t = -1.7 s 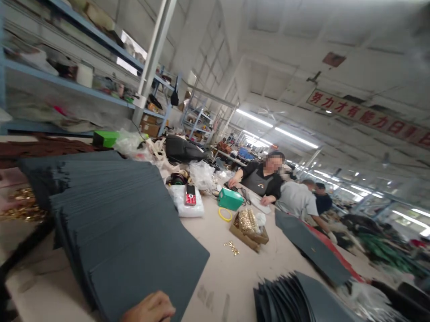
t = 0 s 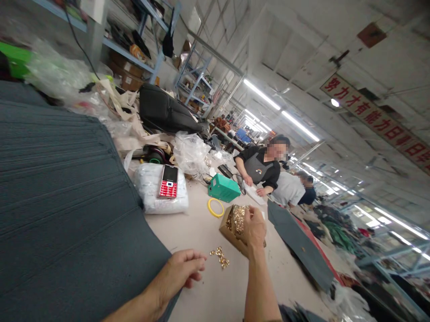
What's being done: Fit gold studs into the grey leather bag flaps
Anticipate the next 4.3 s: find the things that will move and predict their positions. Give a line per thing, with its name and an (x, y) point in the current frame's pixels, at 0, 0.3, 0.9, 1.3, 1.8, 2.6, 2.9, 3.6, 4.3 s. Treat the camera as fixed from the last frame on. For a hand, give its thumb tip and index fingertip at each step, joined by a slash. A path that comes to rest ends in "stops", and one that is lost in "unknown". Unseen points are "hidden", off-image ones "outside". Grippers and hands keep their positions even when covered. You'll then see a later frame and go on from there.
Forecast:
small clear bag of gold studs: (238, 220) (236, 219) (239, 222) (239, 228) (202, 286) (186, 313) outside outside (180, 319)
left hand: (206, 259)/(207, 261) (207, 259)/(208, 261) (207, 258)/(208, 260) (212, 259)/(205, 230) (219, 281)/(217, 285) (211, 283)/(196, 298) (210, 300)/(201, 314) (208, 305)/(193, 318) (202, 293)/(195, 308)
right hand: (247, 211)/(250, 206) (239, 209)/(244, 202) (246, 211)/(244, 210) (251, 223)/(251, 222) (215, 269)/(211, 268) (209, 281)/(207, 292) (206, 285)/(206, 305) (201, 292)/(202, 320) (200, 282)/(192, 304)

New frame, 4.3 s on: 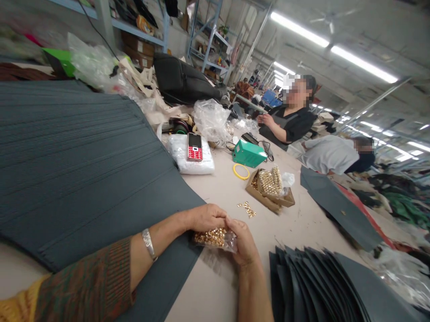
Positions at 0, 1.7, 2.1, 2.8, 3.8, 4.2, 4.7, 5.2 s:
small clear bag of gold studs: (215, 238) (235, 237) (239, 242) (238, 242) (241, 243) (248, 233) (250, 222) (244, 217)
left hand: (230, 225)/(225, 234) (235, 218)/(232, 229) (237, 222)/(234, 235) (237, 223)/(233, 235) (237, 225)/(234, 237) (247, 221)/(243, 217) (250, 227)/(250, 219) (253, 222)/(253, 221)
right hand: (227, 218)/(223, 232) (253, 207)/(243, 220) (261, 209)/(250, 224) (265, 211)/(253, 221) (272, 211)/(259, 216) (266, 206)/(259, 213) (268, 215)/(264, 208) (250, 218)/(250, 209)

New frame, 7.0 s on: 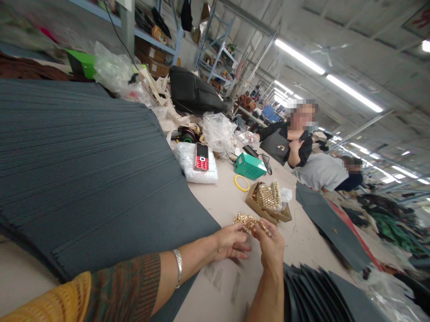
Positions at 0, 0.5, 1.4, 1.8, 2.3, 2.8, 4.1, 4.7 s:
small clear bag of gold studs: (253, 224) (254, 229) (242, 232) (239, 223) (236, 225) (245, 224) (252, 224) (255, 224)
left hand: (250, 240)/(253, 227) (246, 230)/(247, 219) (239, 222)/(238, 223) (238, 220)/(237, 224) (235, 222)/(235, 228) (241, 217)/(240, 219) (245, 218)/(249, 214) (243, 218)/(246, 215)
right hand: (256, 222)/(259, 220) (257, 229)/(257, 222) (240, 224)/(240, 221) (242, 222)/(238, 217) (241, 219)/(239, 221) (262, 221)/(258, 223) (274, 220)/(272, 220) (275, 221)/(274, 219)

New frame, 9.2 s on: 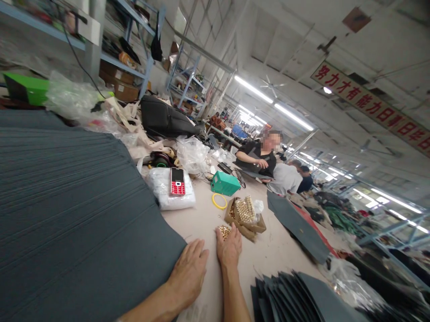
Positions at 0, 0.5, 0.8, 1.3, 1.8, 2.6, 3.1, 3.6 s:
clear packet of pale gold stud caps: (245, 210) (243, 209) (243, 209) (272, 208) (206, 226) (194, 242) (180, 252) (185, 246)
left hand: (201, 269)/(208, 253) (199, 273)/(208, 256) (197, 272)/(209, 256) (203, 272)/(211, 256) (196, 220)/(200, 221) (198, 221)/(195, 230) (192, 217)/(188, 227) (186, 217)/(187, 218)
right hand: (219, 230)/(233, 224) (249, 208)/(257, 205) (247, 205)/(250, 205) (275, 205)/(268, 204) (210, 220)/(206, 220) (203, 232)/(196, 235) (186, 239)/(187, 227) (194, 229)/(190, 235)

